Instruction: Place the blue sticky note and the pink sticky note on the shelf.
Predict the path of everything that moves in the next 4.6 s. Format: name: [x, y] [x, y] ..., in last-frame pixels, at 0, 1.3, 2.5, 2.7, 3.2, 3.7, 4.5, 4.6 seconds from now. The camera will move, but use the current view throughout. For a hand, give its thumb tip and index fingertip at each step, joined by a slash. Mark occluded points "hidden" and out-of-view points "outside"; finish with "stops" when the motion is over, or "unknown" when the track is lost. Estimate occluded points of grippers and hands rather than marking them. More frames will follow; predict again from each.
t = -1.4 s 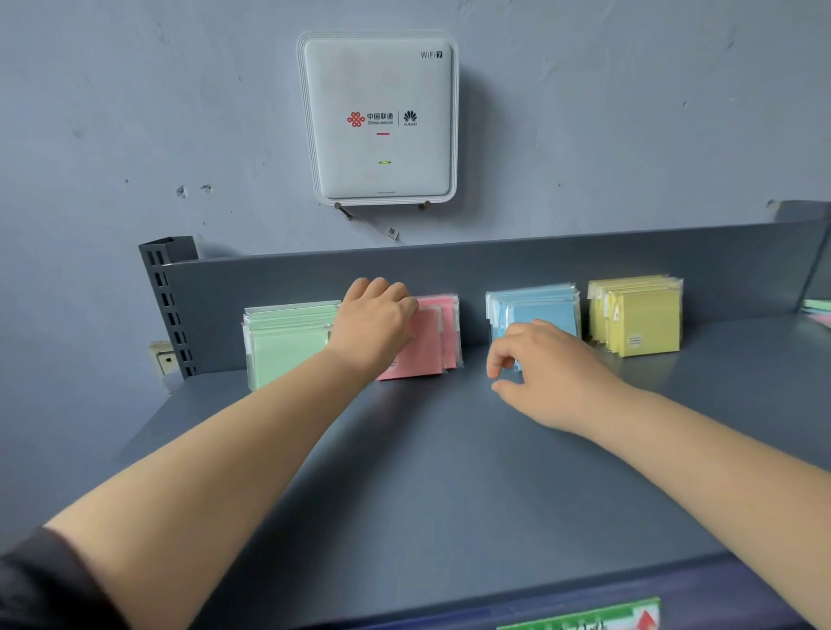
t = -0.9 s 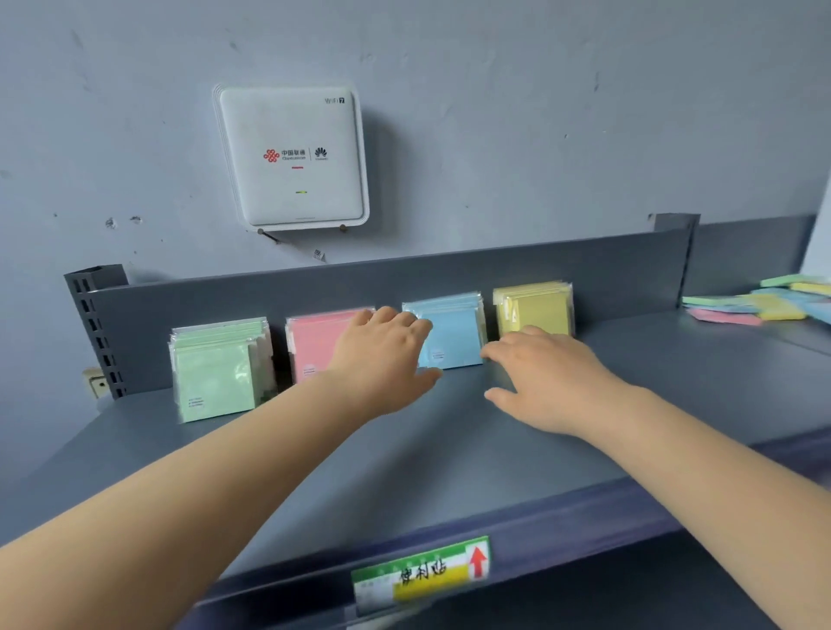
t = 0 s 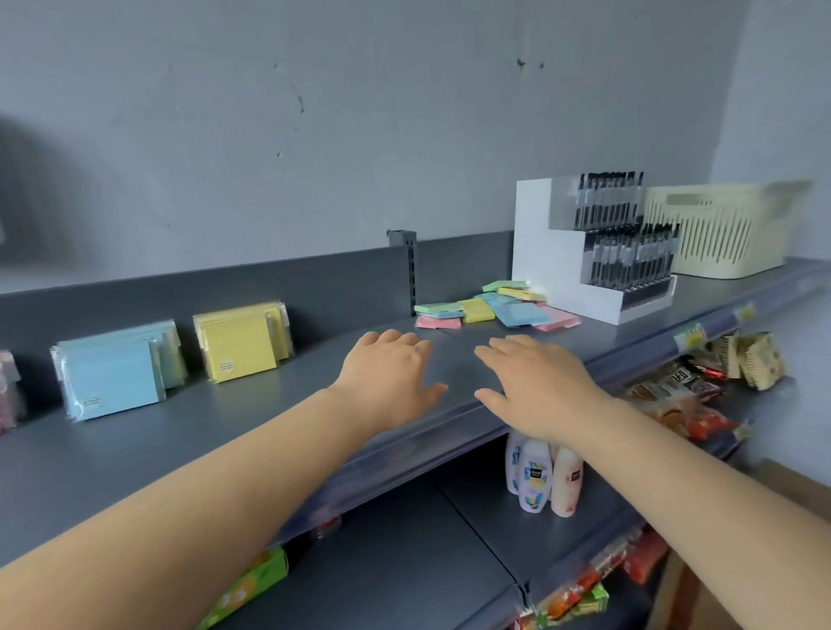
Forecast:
square blue sticky note pack: [521, 313] [528, 317] [487, 319] [460, 320] [344, 376] [129, 438] [88, 394] [95, 388]
square pink sticky note pack: [556, 318] [557, 319] [527, 303] [509, 308] [411, 353] [249, 393] [178, 414] [171, 417]
left hand: [448, 378]/[430, 346] [532, 310]/[524, 303] [493, 312]/[481, 292] [459, 310]/[448, 296] [340, 359]/[323, 351] [118, 421]/[87, 410] [72, 383]/[50, 371] [77, 376]/[58, 363]
right hand: [469, 382]/[471, 344] [556, 316]/[574, 325] [533, 302]/[539, 282] [518, 306]/[523, 283] [421, 348]/[425, 318] [258, 386]/[249, 362] [174, 400]/[157, 381] [169, 402]/[150, 383]

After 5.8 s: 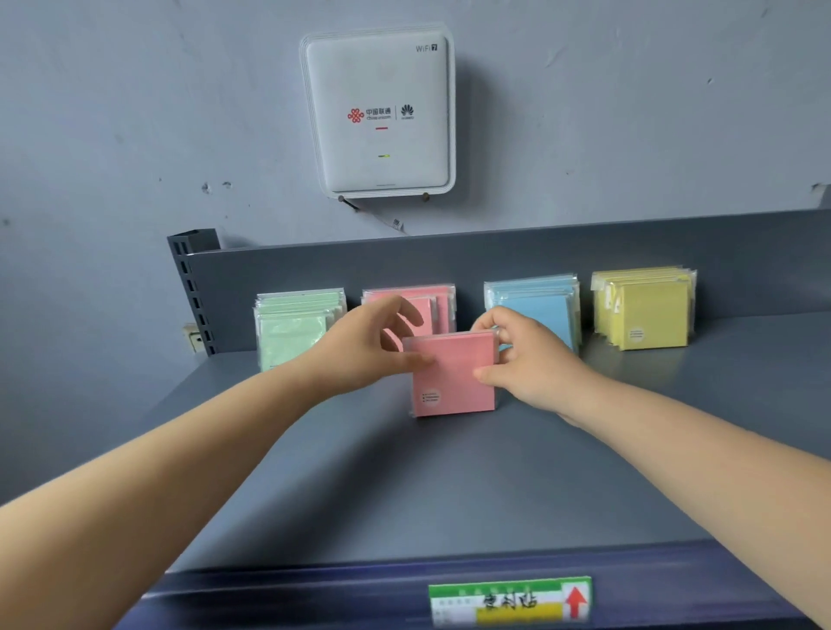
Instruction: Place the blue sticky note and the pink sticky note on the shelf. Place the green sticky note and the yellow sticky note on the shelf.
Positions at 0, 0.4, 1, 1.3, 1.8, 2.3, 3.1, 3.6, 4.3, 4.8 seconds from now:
square pink sticky note pack: [452, 373] [409, 346] [405, 335] [386, 330] stops
left hand: [432, 355]/[422, 329] [384, 327]/[380, 311] [404, 317]/[399, 283] [552, 306]/[548, 277] outside outside outside outside outside outside
right hand: [476, 372]/[473, 346] [425, 340]/[420, 315] [424, 329]/[430, 290] [585, 325]/[582, 306] outside outside outside outside outside outside

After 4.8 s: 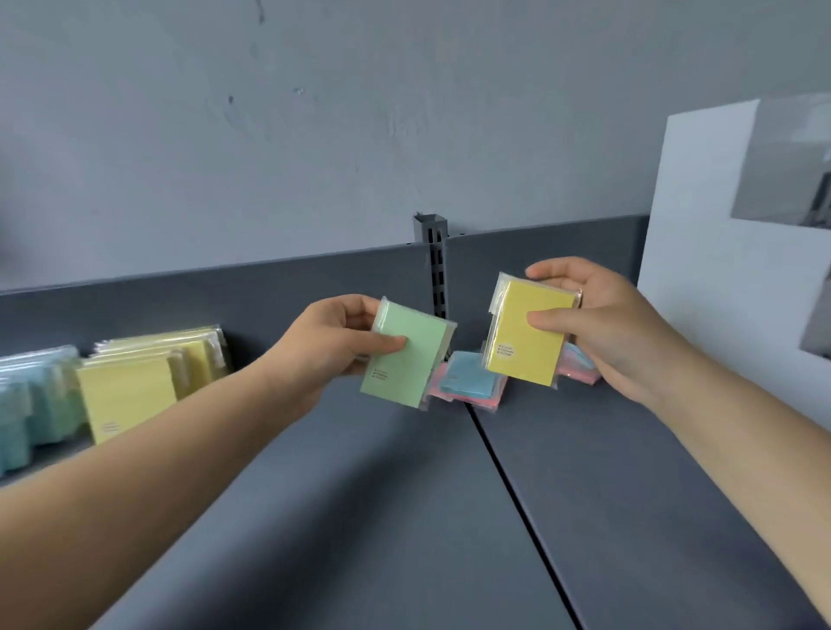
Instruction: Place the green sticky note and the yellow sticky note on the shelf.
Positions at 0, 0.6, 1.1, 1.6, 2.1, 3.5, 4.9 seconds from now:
green sticky note pack: [405, 353] [44, 523] outside outside outside outside outside
yellow sticky note pack: [530, 331] [217, 498] outside outside [91, 442] [123, 402] [123, 402]
left hand: [402, 345]/[403, 324] [5, 520]/outside outside outside outside outside outside
right hand: [524, 315]/[523, 274] [197, 480]/[179, 426] outside outside [66, 436]/[52, 400] outside outside

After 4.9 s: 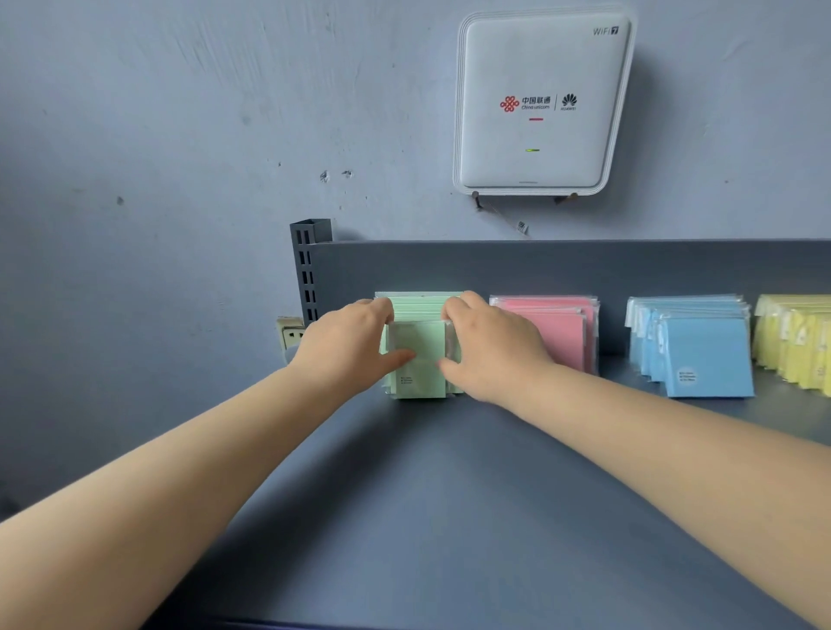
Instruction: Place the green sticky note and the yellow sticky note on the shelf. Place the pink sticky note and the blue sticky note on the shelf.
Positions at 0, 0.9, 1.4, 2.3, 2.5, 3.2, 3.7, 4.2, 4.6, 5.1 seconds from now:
left hand: [415, 342]/[385, 317] [670, 353]/[655, 319] outside outside outside outside outside outside outside outside
right hand: [438, 345]/[444, 311] [756, 419]/[762, 381] outside outside outside outside outside outside outside outside

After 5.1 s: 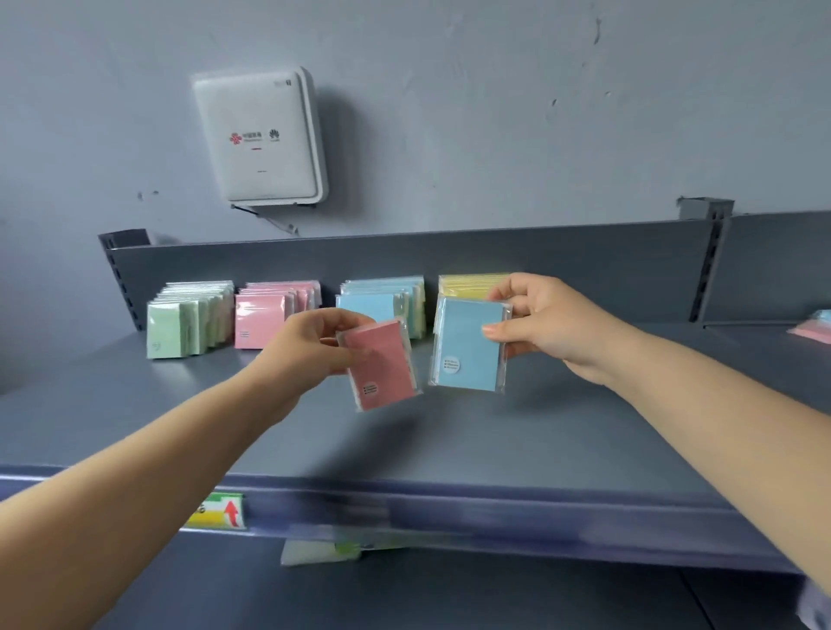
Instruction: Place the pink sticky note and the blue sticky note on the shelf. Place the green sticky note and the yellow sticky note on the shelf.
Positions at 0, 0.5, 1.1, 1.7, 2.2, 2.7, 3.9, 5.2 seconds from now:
narrow pink sticky note pack: [380, 365] [290, 360] [293, 330] [248, 329] [224, 326] [233, 324] hidden hidden
narrow blue sticky note pack: [470, 344] [373, 359] [370, 327] [371, 319] stops
left hand: [367, 356]/[376, 332] [280, 356]/[289, 332] [282, 328]/[290, 304] [251, 329]/[255, 313] [236, 320]/[240, 307] [243, 315]/[255, 288] [640, 399]/[639, 345] outside
right hand: [482, 331]/[484, 308] [383, 347]/[384, 326] [377, 313]/[380, 291] [273, 335]/[285, 302] [263, 321]/[261, 306] [269, 320]/[278, 287] [699, 427]/[703, 367] outside

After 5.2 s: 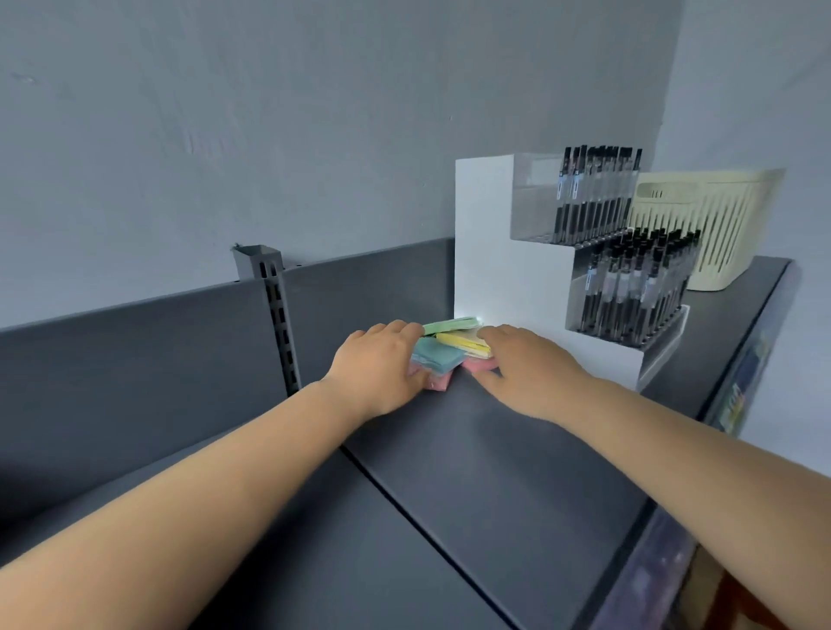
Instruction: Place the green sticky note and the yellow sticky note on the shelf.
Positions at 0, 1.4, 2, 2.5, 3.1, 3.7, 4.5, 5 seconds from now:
green sticky note pack: [449, 325] [419, 377] [407, 396] [276, 452] hidden hidden hidden hidden
yellow sticky note pack: [465, 343] [480, 351] [477, 365] [391, 446] hidden outside outside hidden
left hand: [430, 362]/[426, 326] [423, 362]/[423, 343] [425, 376]/[413, 367] [305, 410]/[290, 392] unknown
right hand: [469, 361]/[476, 339] [480, 365]/[493, 332] [493, 356]/[495, 324] [408, 402]/[385, 384] outside outside outside unknown

